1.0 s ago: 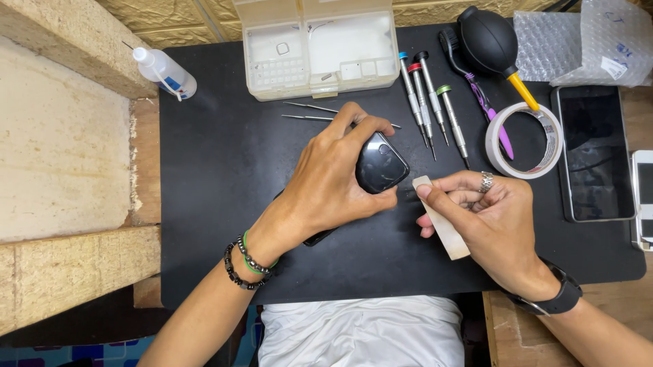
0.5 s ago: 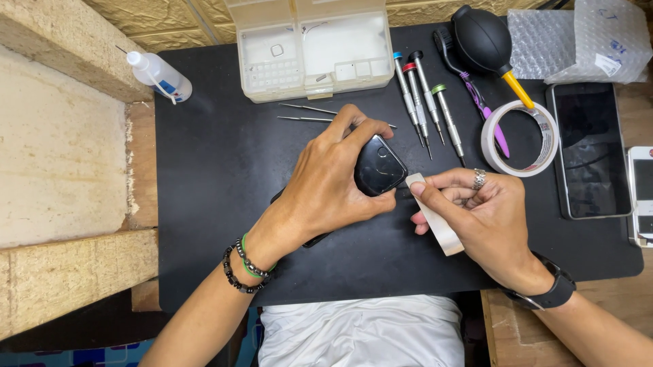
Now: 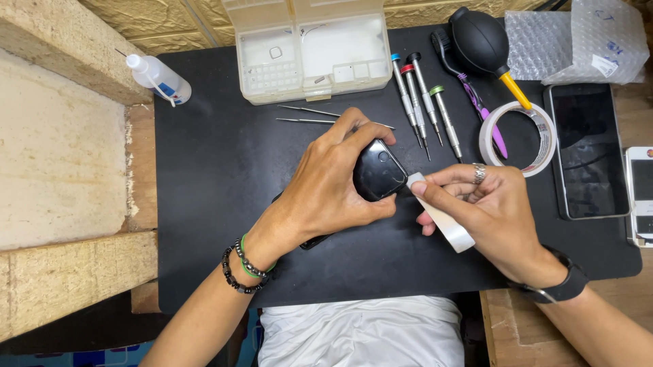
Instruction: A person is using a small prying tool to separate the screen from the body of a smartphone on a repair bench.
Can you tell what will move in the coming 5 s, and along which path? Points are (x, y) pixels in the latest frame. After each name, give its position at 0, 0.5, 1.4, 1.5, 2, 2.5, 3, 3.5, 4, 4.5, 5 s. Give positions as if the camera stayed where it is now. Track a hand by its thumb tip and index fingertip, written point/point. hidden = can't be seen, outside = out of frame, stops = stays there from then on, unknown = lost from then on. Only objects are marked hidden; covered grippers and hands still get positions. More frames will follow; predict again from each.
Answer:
black smartphone: (350, 189) (355, 194) (355, 195) (355, 196) (353, 198) (355, 199) (357, 202) (357, 201) (357, 204) stops
left hand: (394, 197)/(393, 146) (399, 204)/(399, 153) (399, 205)/(399, 151) (398, 207)/(400, 154) (398, 207)/(401, 155) (399, 209)/(404, 160) (402, 214)/(406, 161) (400, 211)/(405, 159) (398, 213)/(406, 161) (399, 219)/(406, 163) (413, 215)/(407, 169)
right hand: (415, 188)/(414, 190) (424, 184)/(426, 189) (423, 188)/(424, 195) (421, 188)/(423, 198) (421, 193)/(425, 199) (419, 188)/(425, 202) (419, 186)/(418, 193) (415, 179)/(423, 196) (412, 180)/(419, 192) stops

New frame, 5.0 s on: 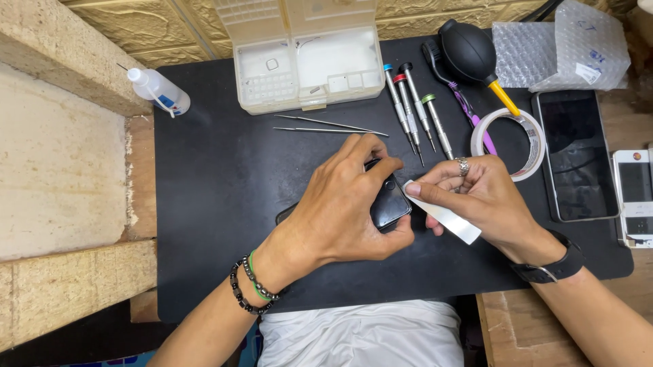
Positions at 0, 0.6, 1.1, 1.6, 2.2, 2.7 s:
flat metal prying tool: (441, 213) (435, 217) (434, 209) (432, 204) stops
left hand: (407, 219)/(400, 174) (390, 223)/(377, 155) (389, 212)/(373, 149) (391, 205)/(372, 144) (394, 214)/(376, 150) (398, 218)/(384, 152)
right hand: (408, 191)/(411, 201) (406, 188)/(405, 195) (412, 199)/(404, 195) (413, 186)/(413, 187) stops

